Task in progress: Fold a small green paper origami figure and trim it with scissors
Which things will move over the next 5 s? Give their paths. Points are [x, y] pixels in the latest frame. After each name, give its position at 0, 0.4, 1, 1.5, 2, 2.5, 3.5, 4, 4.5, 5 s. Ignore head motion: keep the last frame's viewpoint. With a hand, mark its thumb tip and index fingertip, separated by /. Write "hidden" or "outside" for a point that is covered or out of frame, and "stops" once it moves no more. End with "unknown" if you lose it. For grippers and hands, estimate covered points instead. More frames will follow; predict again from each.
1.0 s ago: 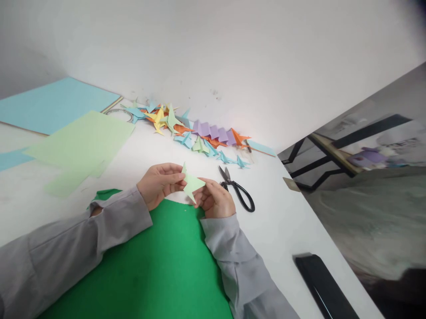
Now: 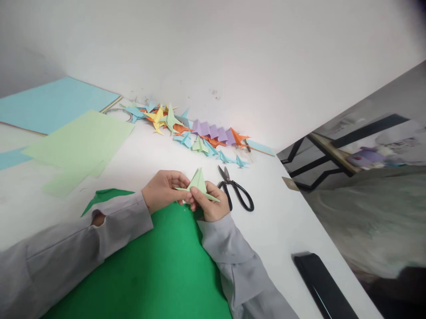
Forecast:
light green origami figure: [198, 184] [196, 183] [199, 182] [199, 184] [195, 190] [189, 192] [195, 187] [200, 183] stops
left hand: [195, 196]/[191, 191] [194, 200]/[192, 189] [196, 198]/[191, 185] [195, 198]/[192, 187] [196, 190]/[193, 186] [192, 177]/[189, 182] [191, 171]/[189, 183] [197, 196]/[190, 198] [197, 195]/[193, 202] [199, 201]/[194, 205]
right hand: [191, 186]/[193, 193] [191, 186]/[194, 199] [195, 183]/[195, 197] [190, 186]/[190, 195] [182, 195]/[189, 201] [179, 197]/[190, 205] [186, 189]/[193, 199] [195, 182]/[195, 194] [195, 183]/[196, 197] [194, 183]/[194, 198]

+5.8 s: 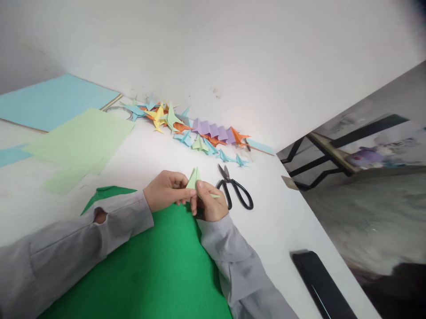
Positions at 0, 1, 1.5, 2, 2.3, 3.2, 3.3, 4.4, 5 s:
light green origami figure: [194, 182] [190, 180] [189, 181] [187, 182] [184, 179] [181, 178] [181, 178] [185, 184] [185, 186]
left hand: [201, 196]/[188, 197] [199, 188]/[190, 193] [195, 180]/[195, 173] [194, 181]/[191, 176] [192, 178]/[189, 168] [188, 176]/[187, 165] [190, 177]/[187, 166] [192, 185]/[192, 173] [189, 188]/[193, 175]
right hand: [197, 180]/[193, 201] [201, 178]/[193, 198] [208, 175]/[197, 185] [204, 178]/[197, 184] [194, 185]/[188, 190] [179, 198]/[178, 195] [178, 199]/[177, 197] [191, 188]/[194, 189] [189, 191]/[191, 188]

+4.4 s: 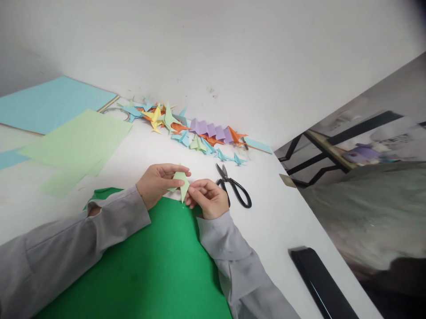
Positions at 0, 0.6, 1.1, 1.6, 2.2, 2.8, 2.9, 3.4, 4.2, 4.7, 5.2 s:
left hand: [189, 183]/[189, 172] [186, 186]/[190, 174] [187, 190]/[194, 171] [187, 191]/[193, 171] [189, 189]/[196, 171] [192, 185]/[193, 175] [192, 185]/[193, 175] [192, 184]/[193, 176] [191, 191]/[194, 177] [193, 192]/[194, 185] [193, 187]/[192, 186]
right hand: [188, 187]/[191, 188] [186, 190]/[188, 186] [190, 188]/[191, 186] [190, 189]/[193, 186] [193, 187]/[194, 185] [195, 184]/[197, 182] [195, 185]/[195, 183] [195, 184]/[193, 182] [194, 187]/[192, 183] [196, 186]/[195, 184] [195, 186]/[195, 187]

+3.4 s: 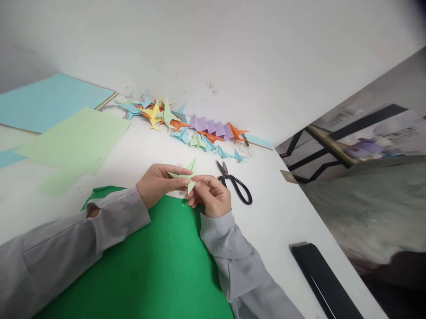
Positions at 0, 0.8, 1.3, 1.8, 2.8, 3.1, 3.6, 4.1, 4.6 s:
left hand: [192, 182]/[193, 174] [191, 189]/[193, 174] [193, 189]/[193, 182] [193, 185]/[191, 183] [193, 181]/[191, 183] [192, 180]/[190, 181] [191, 181]/[190, 179] [192, 182]/[190, 182] [193, 183]/[188, 182]
right hand: [195, 182]/[193, 180] [193, 185]/[192, 181] [195, 184]/[194, 181] [195, 183]/[195, 184] [191, 182]/[197, 179] [190, 182]/[194, 184] [190, 181]/[192, 182] [191, 182]/[195, 183] [192, 183]/[202, 179]

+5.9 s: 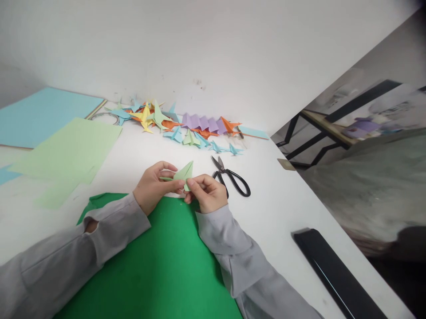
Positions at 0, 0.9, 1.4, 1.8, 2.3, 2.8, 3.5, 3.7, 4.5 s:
left hand: [188, 182]/[176, 171] [190, 195]/[178, 177] [189, 188]/[179, 179] [190, 188]/[179, 178] [186, 180]/[176, 177] [186, 187]/[177, 181] [188, 184]/[178, 183] [187, 182]/[177, 182] [188, 186]/[179, 182]
right hand: [187, 179]/[189, 186] [186, 180]/[189, 188] [192, 175]/[189, 189] [186, 178]/[189, 190] [178, 184]/[180, 192] [175, 190]/[177, 200] [174, 190]/[175, 200] [183, 182]/[176, 197] [183, 182]/[183, 192]

